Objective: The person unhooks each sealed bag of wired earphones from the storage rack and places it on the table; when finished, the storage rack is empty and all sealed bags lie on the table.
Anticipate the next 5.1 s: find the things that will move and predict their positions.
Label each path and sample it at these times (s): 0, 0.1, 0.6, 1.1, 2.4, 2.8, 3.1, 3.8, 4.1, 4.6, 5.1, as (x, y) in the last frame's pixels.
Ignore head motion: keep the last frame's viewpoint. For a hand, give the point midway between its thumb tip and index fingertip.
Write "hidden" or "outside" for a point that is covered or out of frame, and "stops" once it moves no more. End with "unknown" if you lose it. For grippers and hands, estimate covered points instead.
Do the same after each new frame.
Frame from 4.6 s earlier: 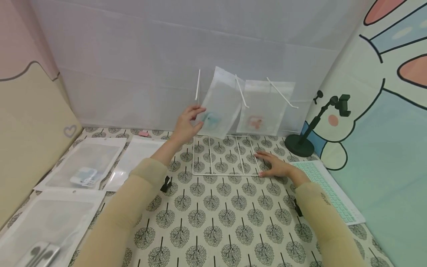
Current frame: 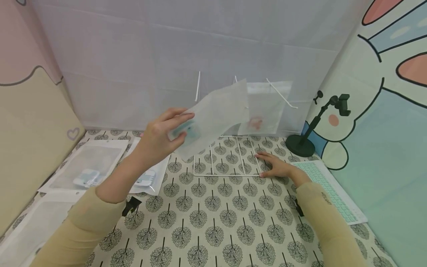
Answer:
sealed bag with teal earphones: (209, 120) (209, 120) (207, 122) (204, 125) (175, 172) (164, 186) (148, 201) (127, 221) (125, 224) (123, 234) (123, 235)
left hand: (189, 125) (188, 124) (187, 129) (185, 132) (157, 172) (143, 184) (128, 197) (106, 219) (104, 225) (103, 235) (104, 240)

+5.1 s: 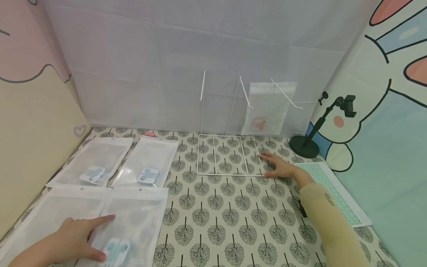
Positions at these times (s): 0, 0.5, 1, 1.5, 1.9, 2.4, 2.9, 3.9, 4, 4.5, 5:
sealed bag with teal earphones: (127, 230) (141, 220) stops
left hand: (108, 235) (116, 212) (159, 161) (188, 148) (195, 152) (197, 156) stops

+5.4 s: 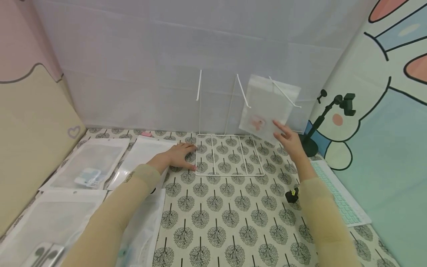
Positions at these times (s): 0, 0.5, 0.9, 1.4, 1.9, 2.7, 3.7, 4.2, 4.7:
sealed bag with pink earphones: (270, 108) (274, 112) (280, 114) (286, 119) (293, 120) (302, 125) (311, 135) (318, 141) (324, 142)
right hand: (274, 127) (282, 129) (290, 130) (300, 131) (308, 129) (322, 129) (336, 142) (342, 149) (350, 153)

